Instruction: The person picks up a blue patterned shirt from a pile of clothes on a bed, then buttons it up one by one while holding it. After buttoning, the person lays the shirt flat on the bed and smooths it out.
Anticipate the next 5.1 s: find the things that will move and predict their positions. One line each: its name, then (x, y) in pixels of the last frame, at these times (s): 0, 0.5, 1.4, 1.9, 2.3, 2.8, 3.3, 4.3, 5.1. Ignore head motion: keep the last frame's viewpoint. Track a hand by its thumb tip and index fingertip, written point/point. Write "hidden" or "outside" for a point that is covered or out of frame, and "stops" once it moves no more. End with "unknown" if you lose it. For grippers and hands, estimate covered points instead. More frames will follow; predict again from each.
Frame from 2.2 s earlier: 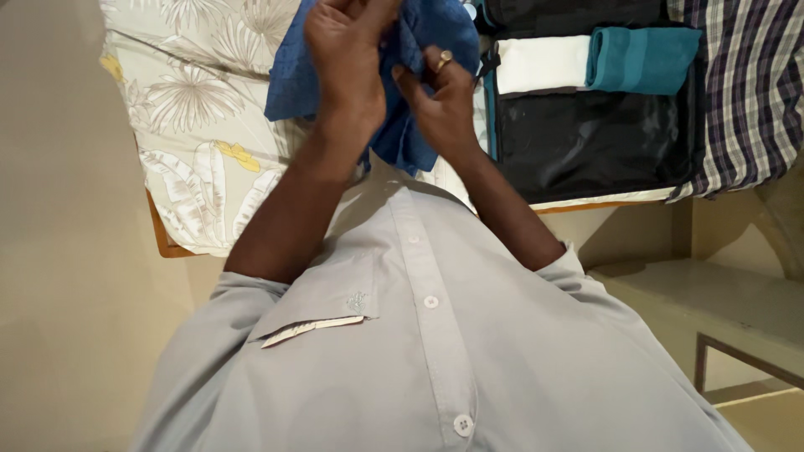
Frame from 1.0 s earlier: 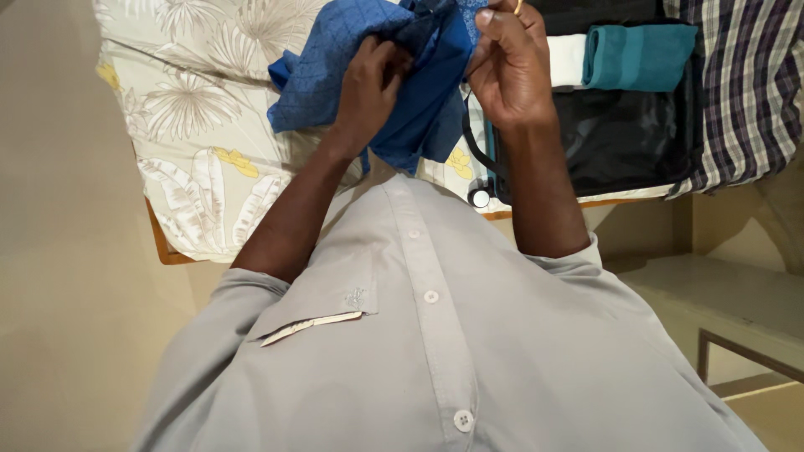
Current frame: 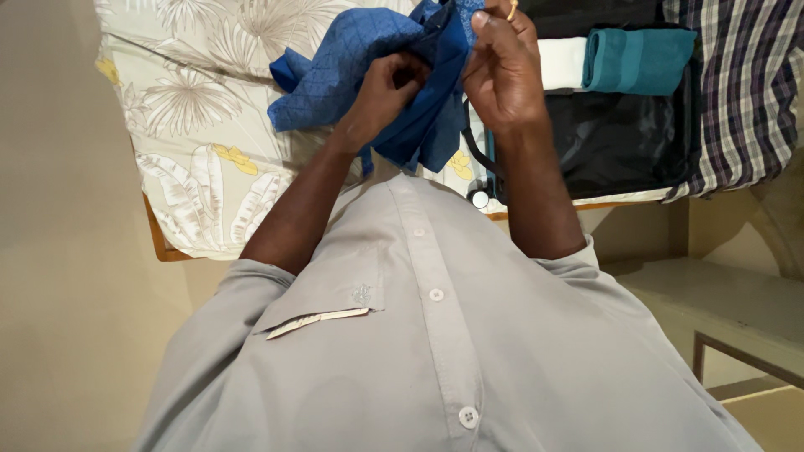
blue patterned shirt: (383, 75) (382, 77) (384, 103) (386, 108) (388, 108) (383, 112) (376, 119) (383, 116) (384, 89)
left hand: (421, 82)/(428, 73) (409, 86)/(415, 82) (391, 68)/(391, 59) (398, 72)/(398, 63) (395, 71)/(397, 61) (382, 77)/(384, 68) (374, 82)/(375, 71) (378, 79)/(364, 73) (373, 41)/(358, 50)
right hand: (477, 20)/(478, 10) (470, 25)/(459, 11) (404, 78)/(403, 59) (410, 72)/(410, 52) (407, 74)/(405, 52) (398, 83)/(388, 69) (380, 88)/(376, 78) (386, 87)/(386, 73) (382, 104)/(394, 88)

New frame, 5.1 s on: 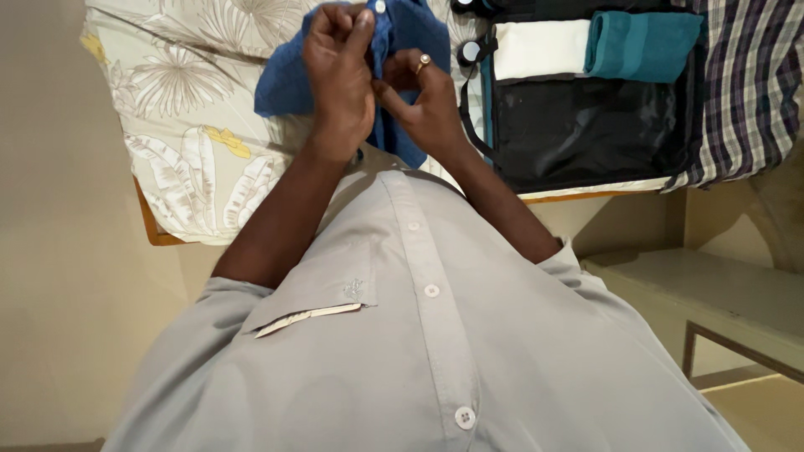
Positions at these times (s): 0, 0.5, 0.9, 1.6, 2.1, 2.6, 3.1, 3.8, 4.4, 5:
blue patterned shirt: (377, 69) (387, 66) (381, 74) (388, 79) (391, 74) (406, 79) (406, 69) (399, 90) (366, 105) (371, 90)
right hand: (375, 85)/(387, 68) (393, 67)/(398, 55) (422, 33)/(416, 29) outside/(479, 16) outside (503, 7)/(505, 11) (501, 14)/(505, 5) (503, 22)/(500, 44) (442, 85)/(431, 83) (452, 66)/(460, 51)

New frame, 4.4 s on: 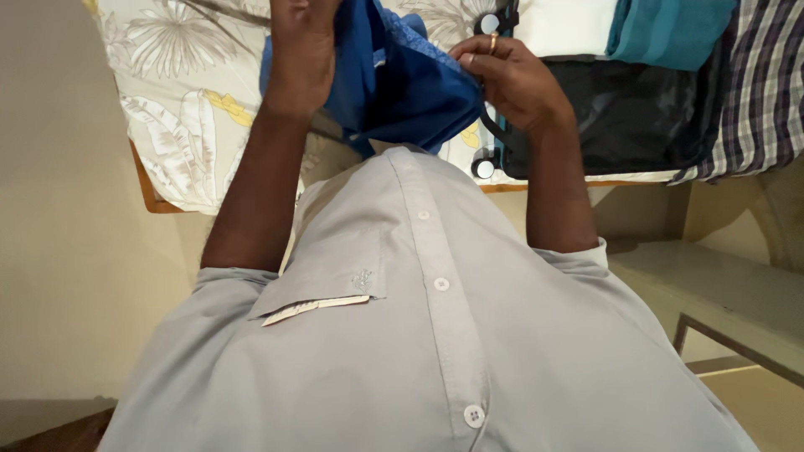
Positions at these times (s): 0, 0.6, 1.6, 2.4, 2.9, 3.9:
blue patterned shirt: (383, 78) (390, 61) (401, 92) (381, 90) (382, 94) (392, 75)
left hand: outside outside (417, 53)/(418, 54) (389, 51)/(393, 50) (388, 53)/(394, 59) outside
right hand: (465, 61)/(453, 57) (478, 40)/(488, 23) (436, 56)/(441, 47) (402, 58)/(409, 50) (395, 66)/(400, 55) (416, 62)/(419, 56)

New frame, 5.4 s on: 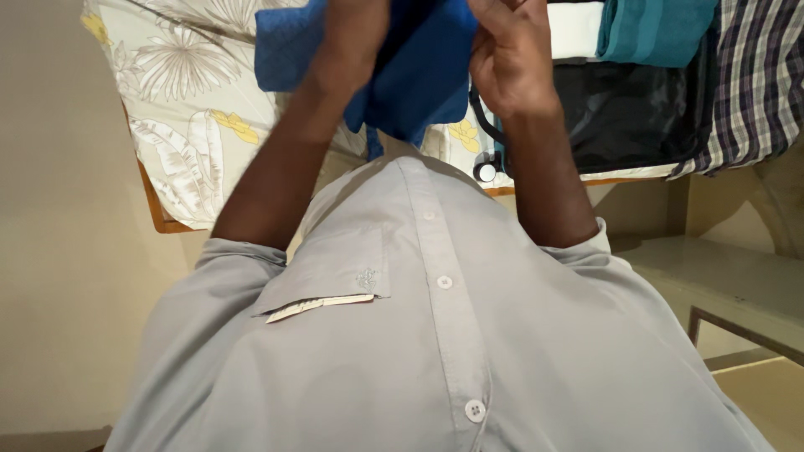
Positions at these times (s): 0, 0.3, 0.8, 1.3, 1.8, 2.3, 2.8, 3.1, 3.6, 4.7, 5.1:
blue patterned shirt: (392, 60) (406, 67) (407, 70) (403, 82) (423, 95) (417, 92) (418, 101) (419, 101) (413, 95) (402, 103) (403, 101)
left hand: outside (422, 39)/(430, 35) (395, 34)/(399, 19) (381, 29)/(379, 8) (427, 56)/(427, 43) (413, 51)/(416, 33) (431, 56)/(433, 36) (429, 53)/(432, 36) (418, 48)/(421, 36) (411, 56)/(412, 43) (412, 53)/(410, 41)
right hand: (479, 1)/outside outside/(524, 9) outside/(532, 9) (492, 15)/(489, 25) (441, 46)/(439, 39) (453, 43)/(449, 41) (443, 47)/(440, 41) (442, 49)/(440, 44) (442, 55)/(432, 48) (415, 69)/(418, 54) (424, 71)/(432, 55)

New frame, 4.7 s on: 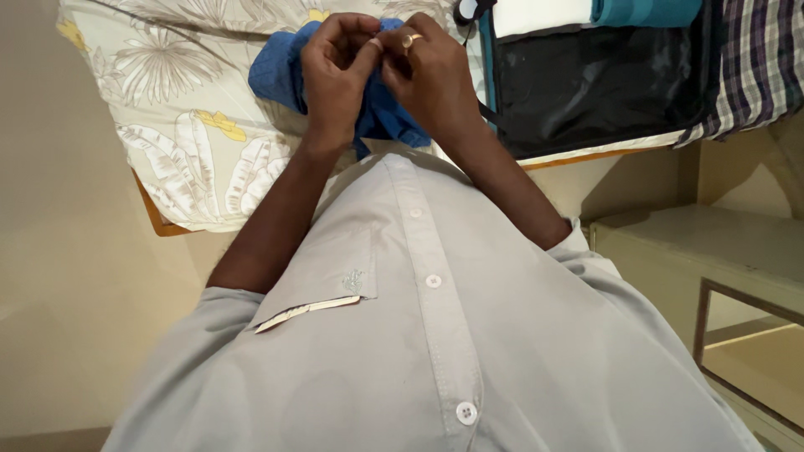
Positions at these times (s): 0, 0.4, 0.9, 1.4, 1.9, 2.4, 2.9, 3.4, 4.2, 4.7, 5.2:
left hand: (377, 40)/(376, 26) (376, 36)/(374, 23) (375, 37)/(373, 24) (377, 38)/(377, 27) (356, 44)/(362, 32) outside/(311, 11) (331, 4)/(327, 8) (334, 5)/(333, 10) (336, 4)/(337, 8) (357, 9)/(361, 6) (366, 18)/(374, 10)
right hand: (381, 53)/(382, 37) (390, 54)/(395, 37) (385, 60)/(394, 30) (412, 42)/(410, 37) (458, 25)/(450, 32) (443, 86)/(441, 76) (458, 60)/(459, 59) (475, 63)/(466, 69) (459, 111)/(458, 106) (472, 64)/(471, 63) (448, 125)/(450, 115)

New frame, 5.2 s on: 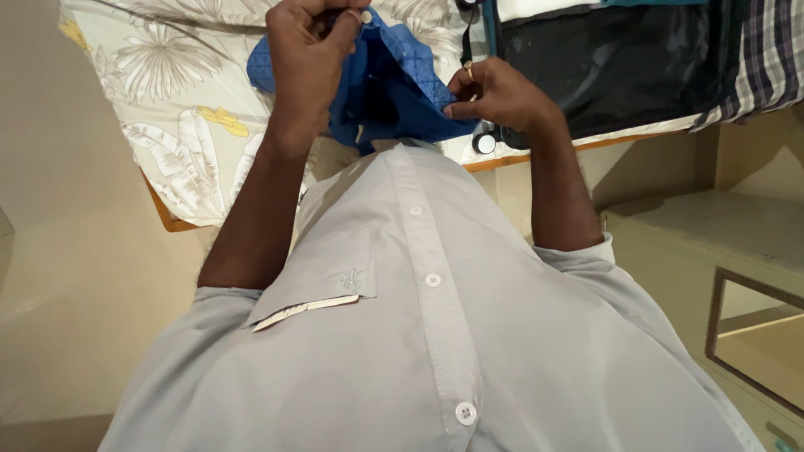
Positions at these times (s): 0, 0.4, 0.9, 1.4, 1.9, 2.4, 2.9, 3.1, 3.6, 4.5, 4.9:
blue patterned shirt: (372, 83) (372, 78) (372, 83) (375, 87) (376, 79) (373, 80) (363, 88) (362, 90) (366, 87) (361, 65) (373, 66)
left hand: (358, 8)/(366, 0) (360, 12)/(368, 1) (372, 31)/(383, 16) (386, 39)/(386, 21) (386, 26)/(377, 21) (384, 27)/(376, 22) (371, 36)/(374, 24) (366, 40)/(366, 12) (378, 34)/(367, 19) unknown
right hand: (449, 116)/(450, 105) (453, 83)/(458, 78) (439, 63)/(442, 44) (399, 35)/(408, 21) (398, 37)/(404, 23) (408, 34)/(405, 19) (381, 42)/(385, 30) (375, 51)/(379, 40) (389, 44)/(391, 35) (439, 35)/(432, 23) outside

